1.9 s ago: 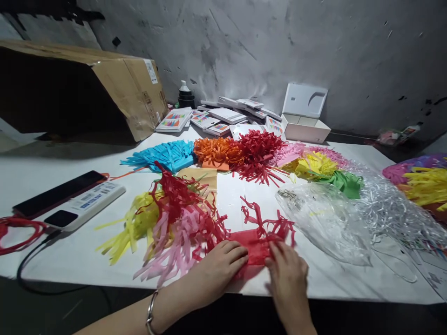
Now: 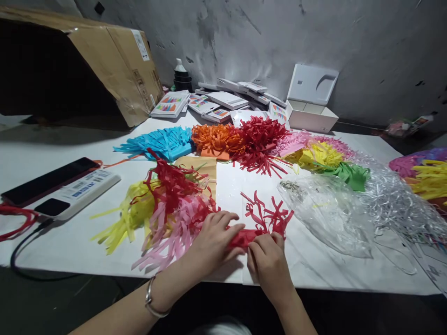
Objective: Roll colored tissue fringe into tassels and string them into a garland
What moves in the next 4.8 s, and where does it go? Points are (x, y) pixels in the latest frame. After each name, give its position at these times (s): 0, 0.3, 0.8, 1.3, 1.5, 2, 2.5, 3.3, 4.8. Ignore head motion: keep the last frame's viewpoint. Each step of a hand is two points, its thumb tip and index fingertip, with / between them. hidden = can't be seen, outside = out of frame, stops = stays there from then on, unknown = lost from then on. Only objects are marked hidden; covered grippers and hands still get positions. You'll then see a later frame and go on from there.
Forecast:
red tissue fringe tassel: (246, 239) (243, 242) (244, 241) (239, 242) (242, 246) (246, 244) (245, 245) (243, 243) (247, 249)
left hand: (239, 240)/(241, 233) (236, 248)/(236, 253) (232, 231)/(228, 236) (237, 242)/(235, 248) (235, 244)/(231, 248) (231, 240)/(235, 242) (233, 242)/(234, 247) (230, 239)/(230, 243) (236, 240)/(234, 244)
right hand: (251, 248)/(247, 253) (251, 250)/(249, 254) (255, 233)/(254, 236) (243, 246)/(241, 249) (255, 246)/(251, 252) (259, 239)/(259, 245) (257, 248)/(250, 252) (258, 245)/(255, 251) (261, 249)/(258, 256)

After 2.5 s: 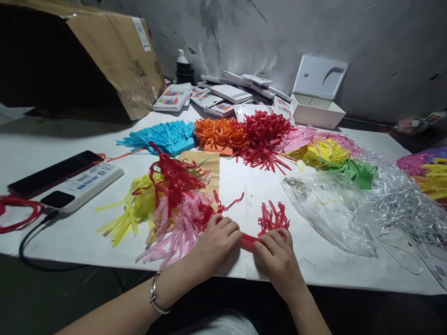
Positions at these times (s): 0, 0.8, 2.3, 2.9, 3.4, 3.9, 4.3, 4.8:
red tissue fringe tassel: (248, 241) (246, 239) (250, 244) (250, 244) (270, 273) (279, 258) (307, 260) (317, 233)
left hand: (236, 237)/(237, 242) (233, 234)/(233, 238) (238, 236)/(237, 239) (247, 243)/(247, 250) (295, 268)/(282, 269) (209, 228)/(220, 218) (291, 226)/(290, 221) (333, 191)/(331, 194)
right hand: (260, 244)/(253, 248) (261, 241)/(258, 247) (264, 245)/(261, 252) (257, 246)/(253, 250) (290, 269)/(283, 260) (315, 258)/(311, 251) (318, 244)/(317, 233) (329, 218)/(322, 224)

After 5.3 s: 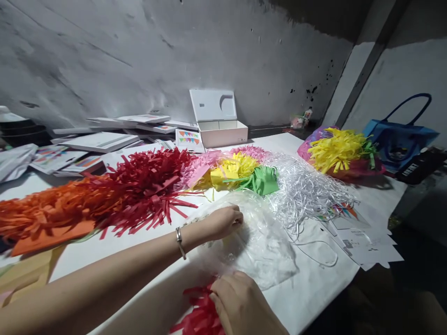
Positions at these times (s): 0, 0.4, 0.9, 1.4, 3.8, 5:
red tissue fringe tassel: (201, 315) (204, 320) outside hidden outside outside
stack of orange tissue fringe: (52, 216) (52, 216) (52, 216) (52, 216) outside outside
left hand: (238, 225)/(240, 229) (243, 225)/(241, 230) outside unknown
right hand: (216, 291)/(210, 303) (224, 286)/(216, 297) outside unknown

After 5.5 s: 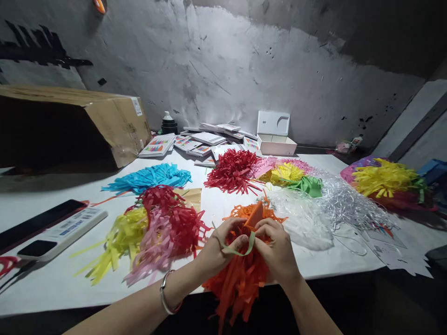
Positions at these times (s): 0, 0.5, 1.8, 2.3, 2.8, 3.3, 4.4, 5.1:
stack of orange tissue fringe: (243, 261) (239, 260) (215, 191) (210, 192) (199, 177) (193, 169) (199, 174) (199, 174)
single orange tissue fringe sheet: hidden hidden (268, 191) (268, 202) (268, 212) (253, 221) (238, 240) (238, 238)
left hand: (248, 235)/(249, 225) (245, 234)/(252, 231) (204, 173)/(200, 172) (195, 164)/(190, 166) unknown
right hand: (253, 235)/(254, 243) (257, 230)/(249, 220) (277, 192)/(277, 190) (280, 202)/(279, 201) (286, 209)/(287, 205) (271, 213)/(268, 212) (267, 242)/(258, 231) (269, 241)/(258, 230)

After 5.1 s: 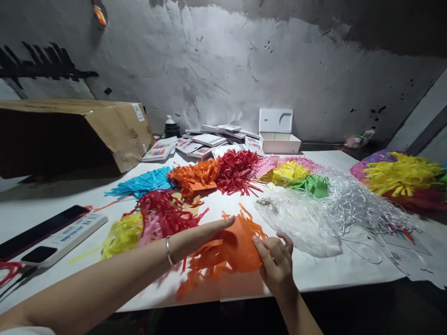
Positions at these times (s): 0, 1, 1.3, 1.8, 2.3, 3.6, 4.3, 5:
single orange tissue fringe sheet: (230, 247) (231, 215) (231, 215) (231, 216) (231, 216) (234, 242) stops
left hand: (234, 223)/(236, 245) (231, 232)/(230, 226) unknown

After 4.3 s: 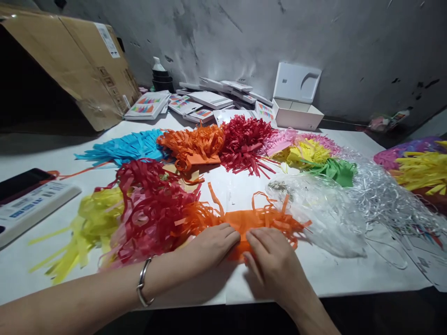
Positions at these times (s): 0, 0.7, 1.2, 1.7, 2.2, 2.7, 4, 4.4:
left hand: (229, 247)/(231, 252) (224, 220)/(218, 231) (219, 219)/(226, 217) (229, 235)/(224, 238) (226, 222)/(220, 230) (232, 226)/(230, 226) (232, 233)/(231, 236) (230, 229)/(229, 236)
right hand: (262, 245)/(250, 239) (255, 216)/(256, 221) (248, 227)/(249, 236) (251, 234)/(247, 237) (259, 223)/(257, 229) (244, 228)/(244, 235) (244, 231)/(243, 240) (256, 230)/(252, 237)

